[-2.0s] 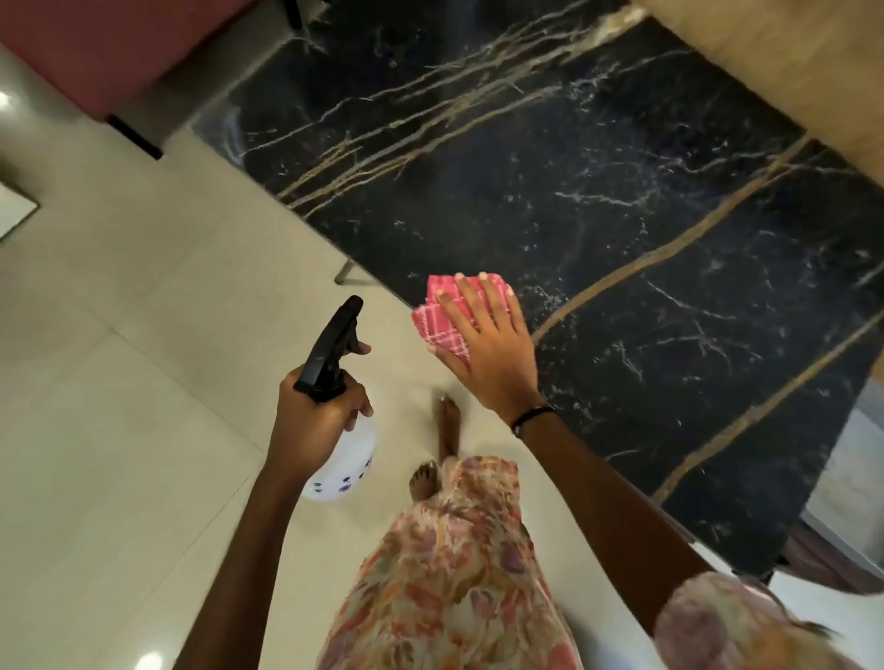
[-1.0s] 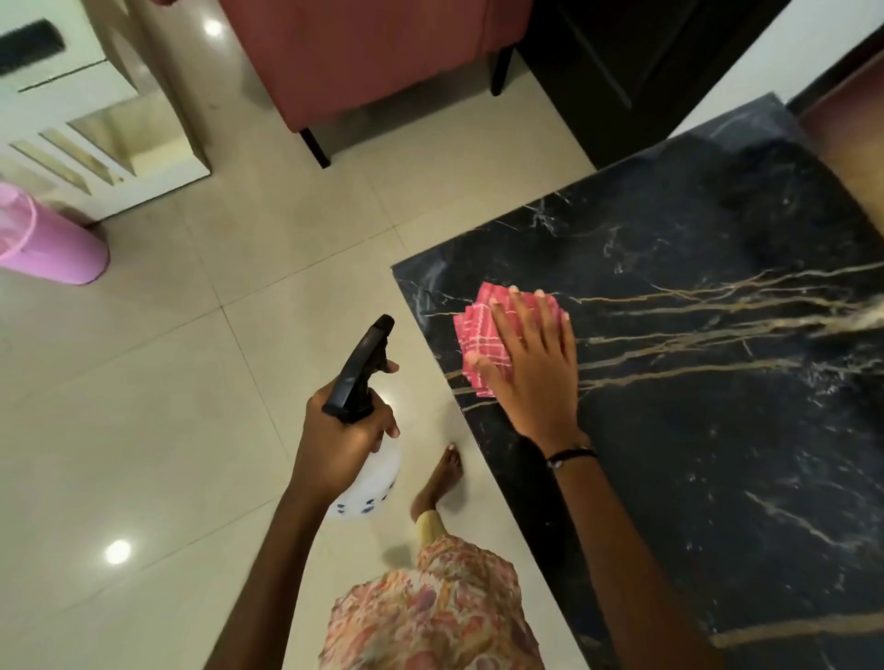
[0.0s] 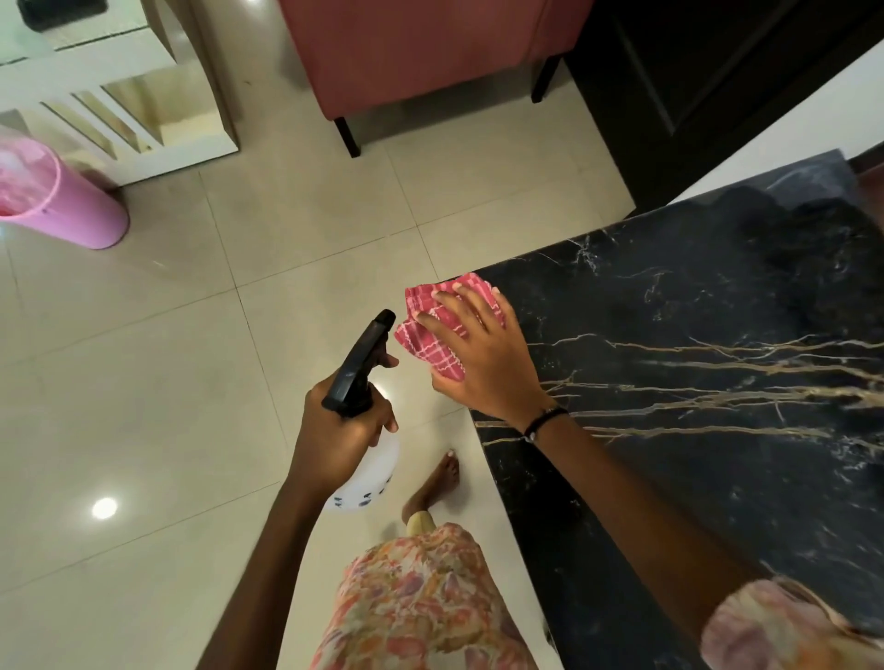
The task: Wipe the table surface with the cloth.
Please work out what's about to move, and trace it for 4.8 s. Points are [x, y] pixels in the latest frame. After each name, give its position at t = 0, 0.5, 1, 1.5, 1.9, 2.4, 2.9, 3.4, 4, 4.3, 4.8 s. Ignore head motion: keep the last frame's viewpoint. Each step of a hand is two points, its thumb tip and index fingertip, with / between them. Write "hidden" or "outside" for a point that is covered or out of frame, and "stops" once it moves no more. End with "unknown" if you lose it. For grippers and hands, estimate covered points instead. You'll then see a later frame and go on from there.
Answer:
pink checked cloth: [446, 322] [470, 278] [554, 338] [670, 211] [622, 235] [790, 216] [835, 166] [841, 172] [845, 179] [860, 227] [745, 254]
white spray bottle with black trigger: [359, 434] [337, 446] [408, 340] [471, 243] [548, 212] [632, 184] [699, 175] [707, 185] [697, 185] [712, 184] [665, 223]
left hand: [378, 409]/[396, 365] [360, 418]/[376, 370] [427, 318]/[444, 299] [496, 230]/[524, 205] [578, 206]/[597, 198] [662, 182]/[693, 169] [728, 174]/[753, 168] [736, 184]/[775, 171] [724, 190]/[767, 180] [741, 191]/[788, 174] [703, 227]/[737, 219]
right hand: [430, 369]/[425, 314] [449, 287]/[458, 252] [503, 340]/[533, 302] [627, 219]/[644, 204] [579, 237]/[596, 218] [741, 208]/[789, 188] [792, 152]/[831, 142] [790, 168]/[835, 149] [818, 149]/[850, 149] [809, 222]/[838, 209] [683, 249]/[734, 229]

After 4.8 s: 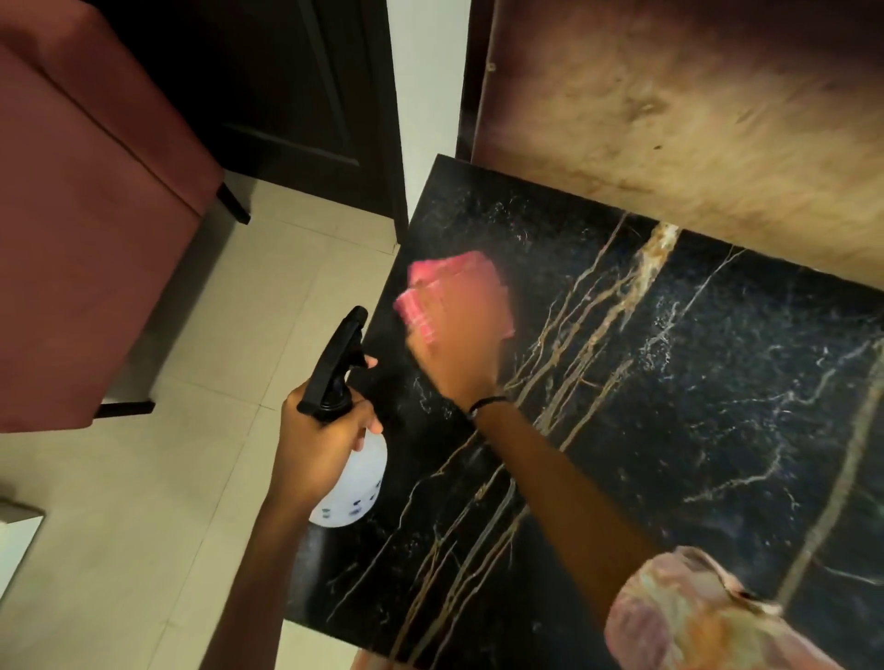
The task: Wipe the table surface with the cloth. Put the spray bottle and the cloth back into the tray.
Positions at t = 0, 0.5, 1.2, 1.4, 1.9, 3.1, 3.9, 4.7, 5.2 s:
pink checked cloth: [453, 294] [538, 372] [345, 560] [400, 610] [459, 622] [451, 620] stops
white spray bottle with black trigger: [340, 445] [356, 611] outside outside [325, 635] [382, 619] outside outside outside
left hand: [372, 406]/[389, 374] [384, 561]/[393, 516] outside outside [361, 613]/[344, 543] [373, 668]/[357, 587] outside outside outside
right hand: [412, 336]/[428, 286] [500, 411]/[509, 361] [307, 645]/[290, 591] outside/[365, 628] [402, 652]/[451, 558] outside/[409, 558] outside outside outside

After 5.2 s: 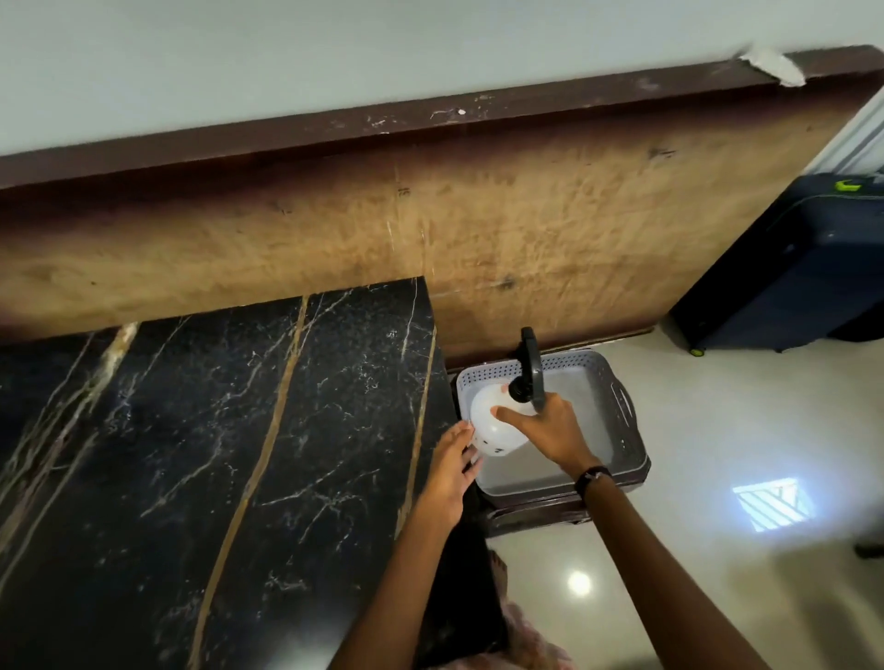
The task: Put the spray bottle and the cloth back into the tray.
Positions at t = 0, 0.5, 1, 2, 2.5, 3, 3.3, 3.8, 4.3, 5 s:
white spray bottle with black trigger: [506, 409] [516, 437] [501, 422] stops
left hand: [473, 429]/[472, 422] [507, 449]/[500, 447] [507, 438]/[496, 430] [328, 460]/[338, 445] [136, 544]/[153, 523] outside outside outside outside outside
right hand: [496, 410]/[507, 395] [512, 450]/[518, 430] [495, 433]/[505, 407] [370, 449]/[353, 438] [212, 525]/[192, 522] outside outside outside outside outside

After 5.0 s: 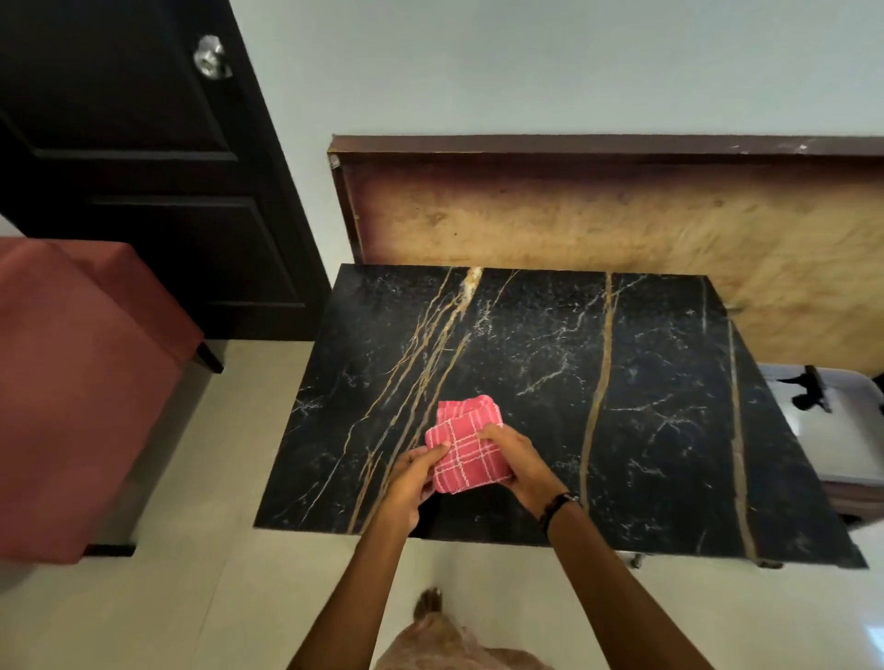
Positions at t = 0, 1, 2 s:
pink checked cloth: [467, 446] [775, 427] outside
left hand: [450, 449]/[442, 449] [782, 418]/[760, 408] outside/[867, 425]
right hand: [477, 432]/[471, 426] [822, 429]/[805, 420] outside

